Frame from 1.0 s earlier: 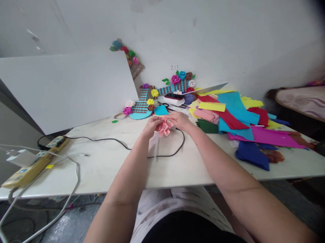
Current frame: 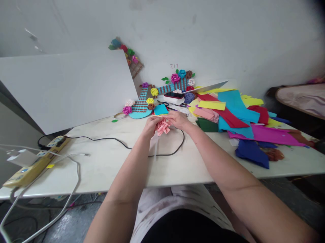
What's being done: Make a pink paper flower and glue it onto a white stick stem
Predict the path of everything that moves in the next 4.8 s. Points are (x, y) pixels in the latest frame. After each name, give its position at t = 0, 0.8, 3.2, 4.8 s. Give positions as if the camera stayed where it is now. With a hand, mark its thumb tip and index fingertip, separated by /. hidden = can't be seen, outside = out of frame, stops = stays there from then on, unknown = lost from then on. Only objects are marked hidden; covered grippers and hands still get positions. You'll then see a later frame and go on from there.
right hand: (166, 120)/(161, 117) (166, 117)/(164, 119) (165, 118)/(162, 118) (170, 115)/(169, 119)

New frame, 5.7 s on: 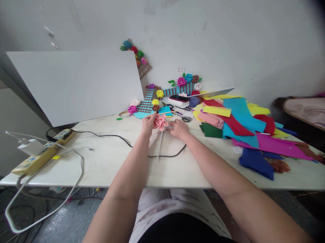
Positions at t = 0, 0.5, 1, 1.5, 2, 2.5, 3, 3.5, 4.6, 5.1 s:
pink paper flower: (161, 122) (164, 124) (167, 126) (166, 125) (167, 125) (162, 123) (160, 122) (157, 121) (161, 125) (161, 126)
thin white stick: (164, 113) (164, 116) (165, 117) (165, 117) (166, 117) (166, 115) (163, 114) (161, 113) (160, 118) (160, 118)
white hot glue gun: (162, 131) (162, 131) (162, 131) (162, 131) (162, 131) (162, 131) (167, 127) hidden (179, 115) (178, 115)
left hand: (157, 112)/(156, 120) (161, 114)/(158, 122) (165, 116)/(162, 124) (165, 116)/(161, 124) (165, 115)/(162, 124) (159, 113)/(157, 121) (156, 112)/(155, 120) (154, 112)/(154, 118) (160, 115)/(159, 121) (160, 115)/(160, 121)
right hand: (170, 128)/(170, 124) (169, 118)/(168, 120) (166, 118)/(167, 121) (168, 119)/(167, 122) (169, 119)/(168, 121) (176, 124)/(175, 123) (172, 130)/(171, 125) unknown

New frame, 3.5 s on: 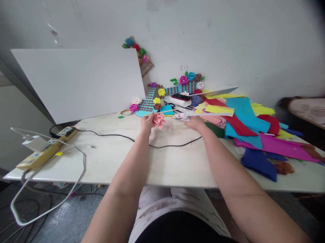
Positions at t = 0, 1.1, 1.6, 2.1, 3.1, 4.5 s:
white hot glue gun: hidden (181, 114) (180, 114) (180, 114) (183, 114) (163, 133)
left hand: (155, 110)/(155, 117) (161, 114)/(160, 120) (162, 114)/(161, 120) (162, 114)/(161, 121) (155, 111)/(154, 117) (160, 112)/(157, 121)

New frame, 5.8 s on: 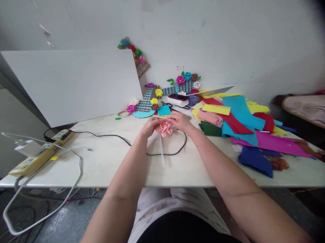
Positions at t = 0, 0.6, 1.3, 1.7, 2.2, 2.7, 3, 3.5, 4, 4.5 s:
left hand: (163, 120)/(163, 124) (162, 122)/(162, 116) (163, 122)/(162, 118) (163, 121)/(164, 118) (162, 121)/(161, 123) (164, 117)/(163, 124) (164, 117)/(162, 124) (165, 118)/(163, 124) (165, 121)/(164, 124) (164, 123)/(164, 121)

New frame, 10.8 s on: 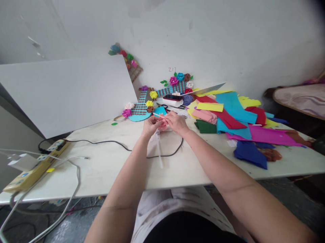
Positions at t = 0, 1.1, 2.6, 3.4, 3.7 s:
left hand: (164, 121)/(161, 121) (165, 120)/(161, 123) (159, 122)/(158, 114) (159, 124)/(158, 122) (159, 122)/(158, 121)

